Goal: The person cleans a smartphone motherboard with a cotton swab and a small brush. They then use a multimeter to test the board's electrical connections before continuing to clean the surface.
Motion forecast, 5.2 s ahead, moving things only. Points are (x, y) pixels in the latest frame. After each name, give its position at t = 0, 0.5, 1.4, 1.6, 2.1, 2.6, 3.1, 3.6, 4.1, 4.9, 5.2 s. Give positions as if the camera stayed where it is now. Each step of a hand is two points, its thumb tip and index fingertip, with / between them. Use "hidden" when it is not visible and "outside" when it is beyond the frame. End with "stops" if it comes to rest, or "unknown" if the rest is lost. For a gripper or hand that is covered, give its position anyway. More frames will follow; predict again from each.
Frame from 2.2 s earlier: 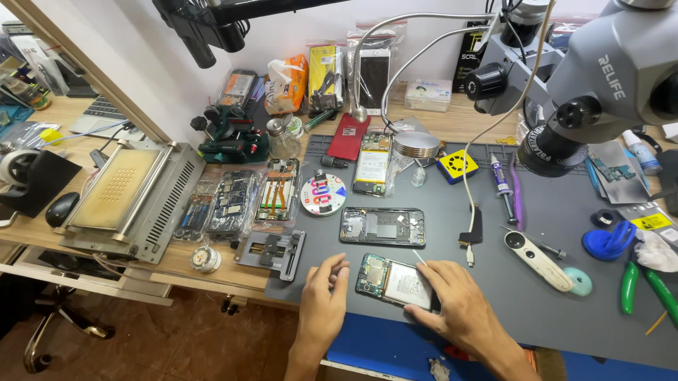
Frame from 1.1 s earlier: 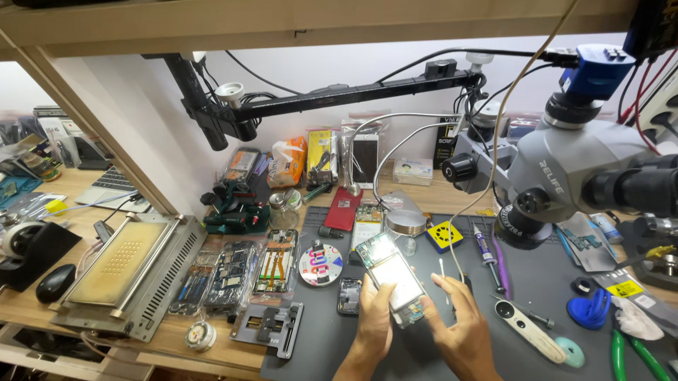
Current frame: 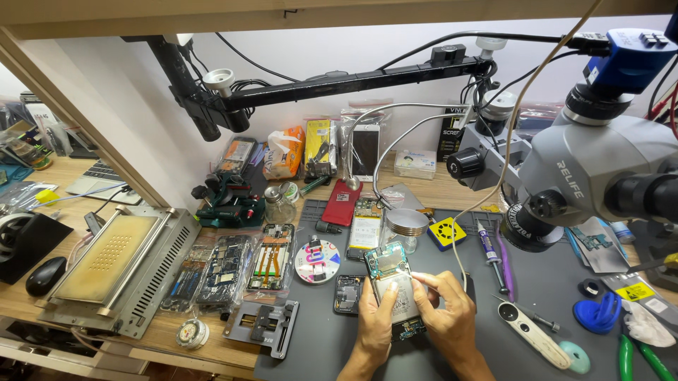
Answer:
white cotton swab: (405, 273) (404, 275) (397, 279) (401, 277) (397, 279) (402, 277) (412, 274) (422, 268) (398, 281) stops
right hand: (417, 291)/(414, 282) (415, 292)/(412, 283) (410, 295)/(406, 284) (413, 292)/(410, 284) (407, 296)/(406, 286) (413, 292)/(410, 285) (421, 289)/(417, 286) (434, 280)/(421, 284) (409, 295)/(406, 286) stops

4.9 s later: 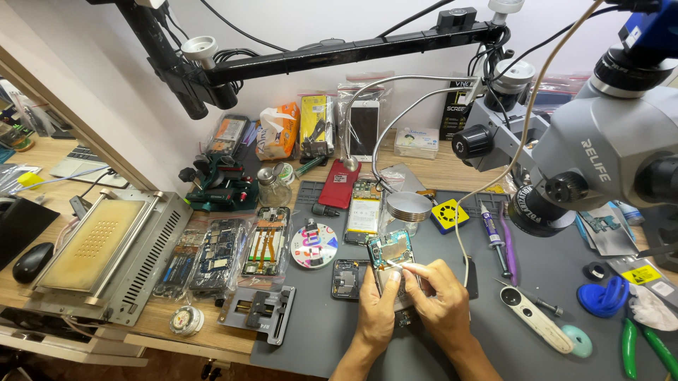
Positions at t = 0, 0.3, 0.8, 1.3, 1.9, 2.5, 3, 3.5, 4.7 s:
left hand: (396, 279)/(399, 264) (397, 279)/(398, 264) (398, 280)/(400, 264) (399, 282)/(401, 265) (402, 288)/(399, 267) stops

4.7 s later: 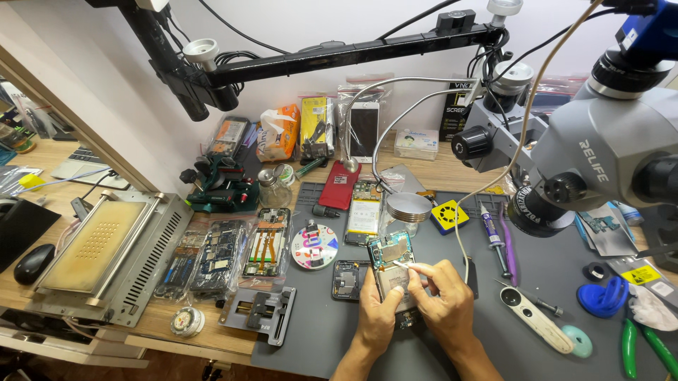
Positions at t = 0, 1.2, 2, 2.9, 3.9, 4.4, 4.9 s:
white cotton swab: (405, 265) (420, 257) (397, 266) stops
right hand: (415, 278)/(412, 273) (433, 274)/(425, 267) (406, 285)/(405, 274) stops

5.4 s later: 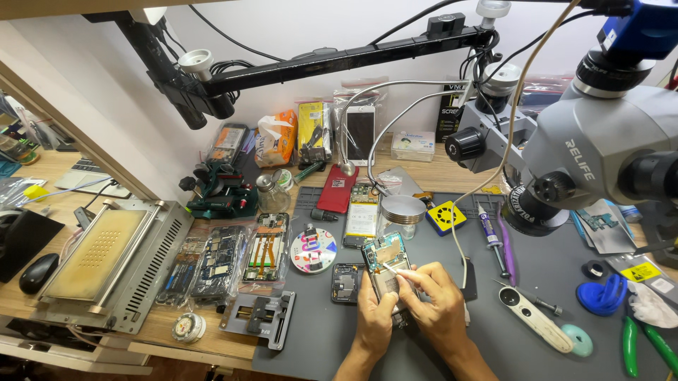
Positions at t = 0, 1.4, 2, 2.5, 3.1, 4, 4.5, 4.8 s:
white cotton swab: (391, 270) (394, 268) (400, 268) (415, 266) (397, 269) (393, 271) (402, 270) (392, 271)
right hand: (403, 286)/(402, 278) (405, 284)/(403, 275) (407, 283)/(406, 276) (420, 277)/(412, 278) (409, 284)/(407, 279) (404, 288)/(402, 281) (410, 283)/(408, 278) (404, 287)/(402, 279)

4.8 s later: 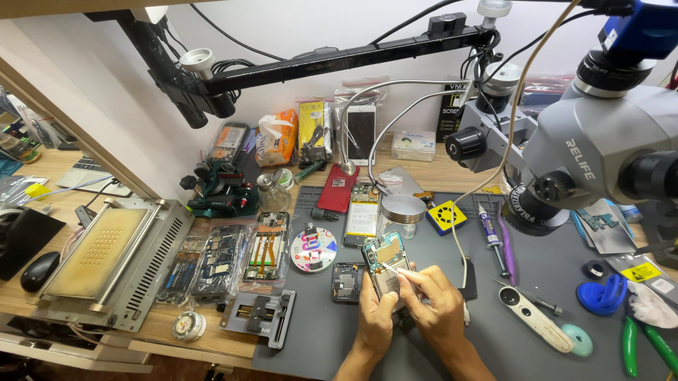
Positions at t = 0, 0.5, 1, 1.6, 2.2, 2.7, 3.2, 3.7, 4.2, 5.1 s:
white cotton swab: (392, 270) (393, 269) (392, 270) (402, 268) (392, 270) (393, 269) (396, 268) (395, 267) (416, 256) (438, 250)
left hand: (395, 301)/(397, 268) (396, 301)/(396, 264) (395, 301)/(397, 268) (397, 302)/(397, 266) (395, 299)/(397, 266) (395, 301)/(397, 265) (396, 301)/(397, 265) (397, 302)/(396, 264) (394, 298)/(395, 266) (383, 293)/(378, 261)
right hand: (404, 286)/(402, 278) (405, 286)/(403, 279) (404, 286)/(402, 279) (410, 281)/(408, 277) (403, 286)/(401, 278) (405, 283)/(404, 278) (408, 282)/(406, 279) (408, 282)/(406, 278) (432, 269)/(420, 269) (434, 266)/(431, 247)

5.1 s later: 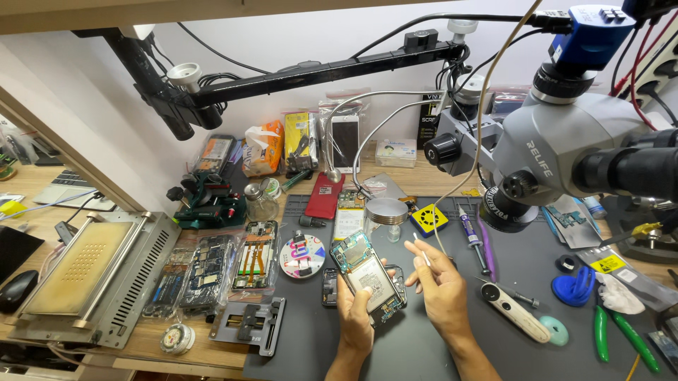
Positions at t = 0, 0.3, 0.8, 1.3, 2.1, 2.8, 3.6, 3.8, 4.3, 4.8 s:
opened smartphone with exposed motherboard and battery: (368, 278) (366, 280) (345, 319) (364, 330) (360, 334) stops
white cotton swab: (422, 251) (415, 242) (397, 223) (402, 291) (414, 316) stops
small clear plastic cup: (393, 234) (393, 234) (393, 233) (384, 298) (385, 310) stops
left hand: (371, 295)/(365, 264) (367, 295)/(362, 263) (344, 322)/(340, 292) (350, 328)/(374, 297) (352, 336)/(375, 307) (363, 340)/(377, 304) stops
right hand: (418, 266)/(415, 248) (408, 247)/(409, 248) (395, 230)/(406, 245) (402, 304)/(399, 298) (419, 328)/(418, 321) (418, 330)/(419, 325) stops

